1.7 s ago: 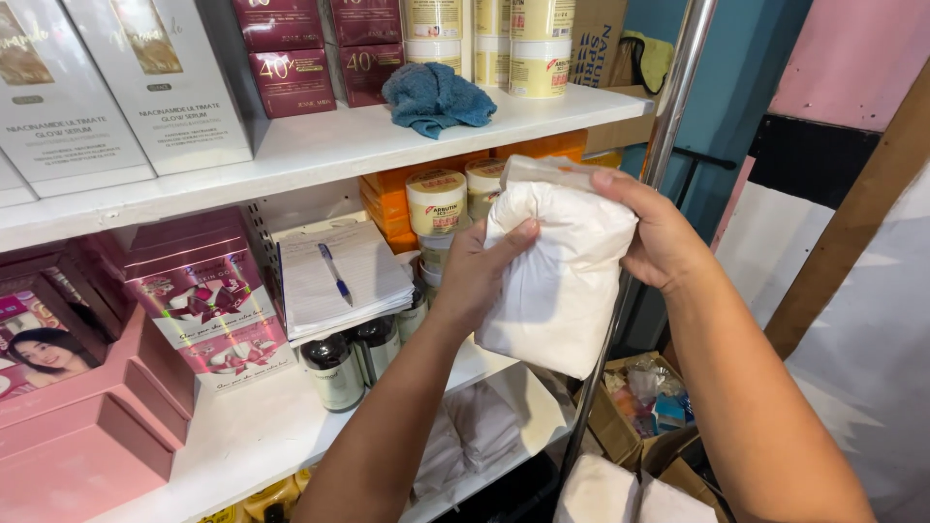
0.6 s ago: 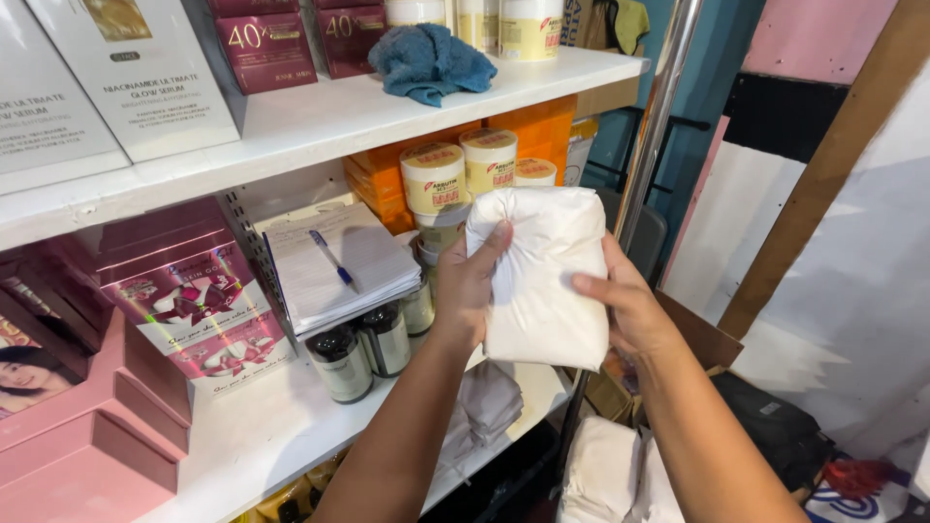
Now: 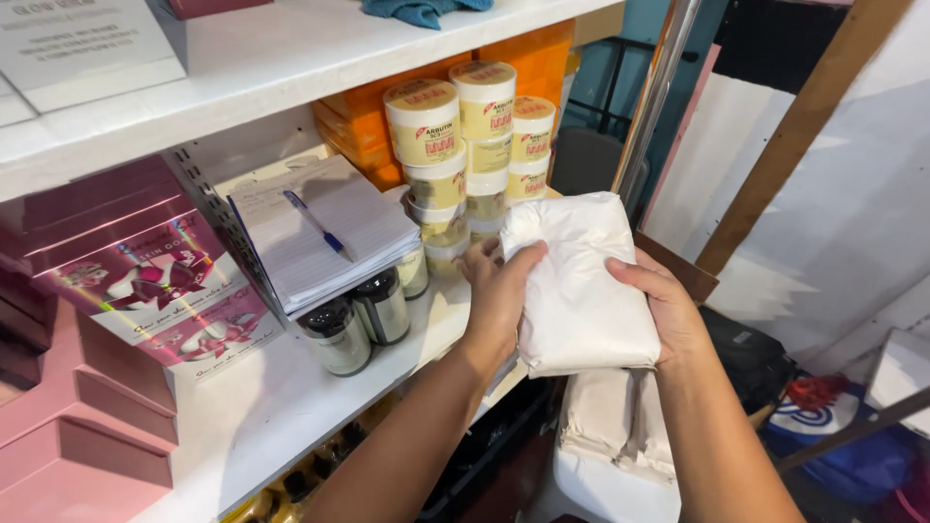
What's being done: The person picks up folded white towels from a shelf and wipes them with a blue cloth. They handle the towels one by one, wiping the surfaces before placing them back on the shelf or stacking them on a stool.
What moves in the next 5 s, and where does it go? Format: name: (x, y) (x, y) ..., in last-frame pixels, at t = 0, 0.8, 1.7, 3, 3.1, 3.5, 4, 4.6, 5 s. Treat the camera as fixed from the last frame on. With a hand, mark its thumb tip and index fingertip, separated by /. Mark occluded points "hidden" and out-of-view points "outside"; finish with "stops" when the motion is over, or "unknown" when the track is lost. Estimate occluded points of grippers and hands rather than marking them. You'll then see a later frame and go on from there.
folded white towel pack: (578, 285) (625, 331) (542, 352) (520, 345) (520, 344) (517, 345) (516, 350) (525, 372) (525, 372)
left hand: (535, 245)/(504, 239) (578, 311)/(599, 307) (500, 339)/(502, 332) (505, 345)/(497, 342) (508, 345)/(503, 342) (519, 356)/(501, 340) (526, 356)/(500, 338) (577, 375)/(561, 345) (666, 393)/(655, 359)
right hand: (611, 266)/(590, 240) (679, 307)/(644, 302) (552, 357)/(556, 348) (518, 357)/(521, 349) (517, 358)/(518, 350) (516, 364)/(521, 357) (519, 375)/(518, 341) (581, 382)/(589, 352) (668, 400)/(698, 370)

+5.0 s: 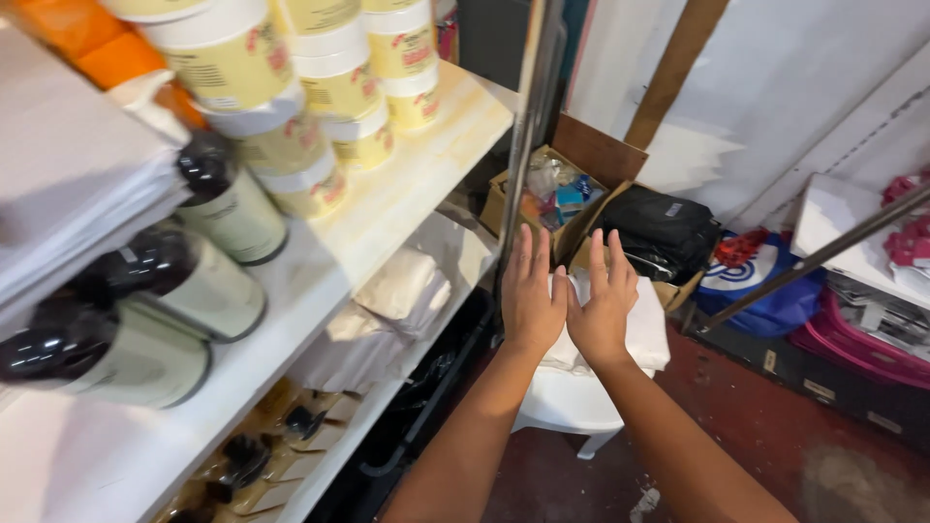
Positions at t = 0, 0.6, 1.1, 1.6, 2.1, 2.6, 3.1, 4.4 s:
folded white towel pack: (639, 320) (639, 320) (613, 299) (618, 300) (593, 231) (559, 112) outside hidden
left hand: (559, 271)/(541, 230) (641, 295)/(624, 264) (629, 311)/(592, 289) (631, 317)/(601, 286) (623, 263)/(585, 219) (608, 168)/(553, 89) outside unknown
right hand: (563, 280)/(596, 233) (641, 306)/(676, 262) (626, 323)/(658, 292) (630, 328)/(657, 293) (619, 272)/(653, 223) (592, 181)/(655, 87) outside unknown

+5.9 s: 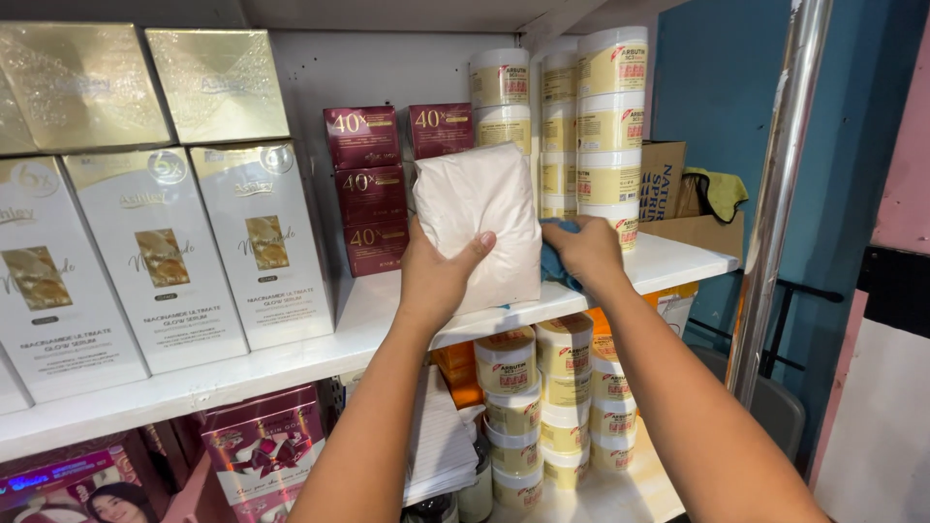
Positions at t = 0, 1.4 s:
folded white towel pack: (478, 230) (459, 234)
blue cloth: (558, 256) (505, 208)
left hand: (490, 236)/(444, 206) (446, 219)/(455, 205)
right hand: (542, 235)/(561, 237) (478, 214)/(499, 175)

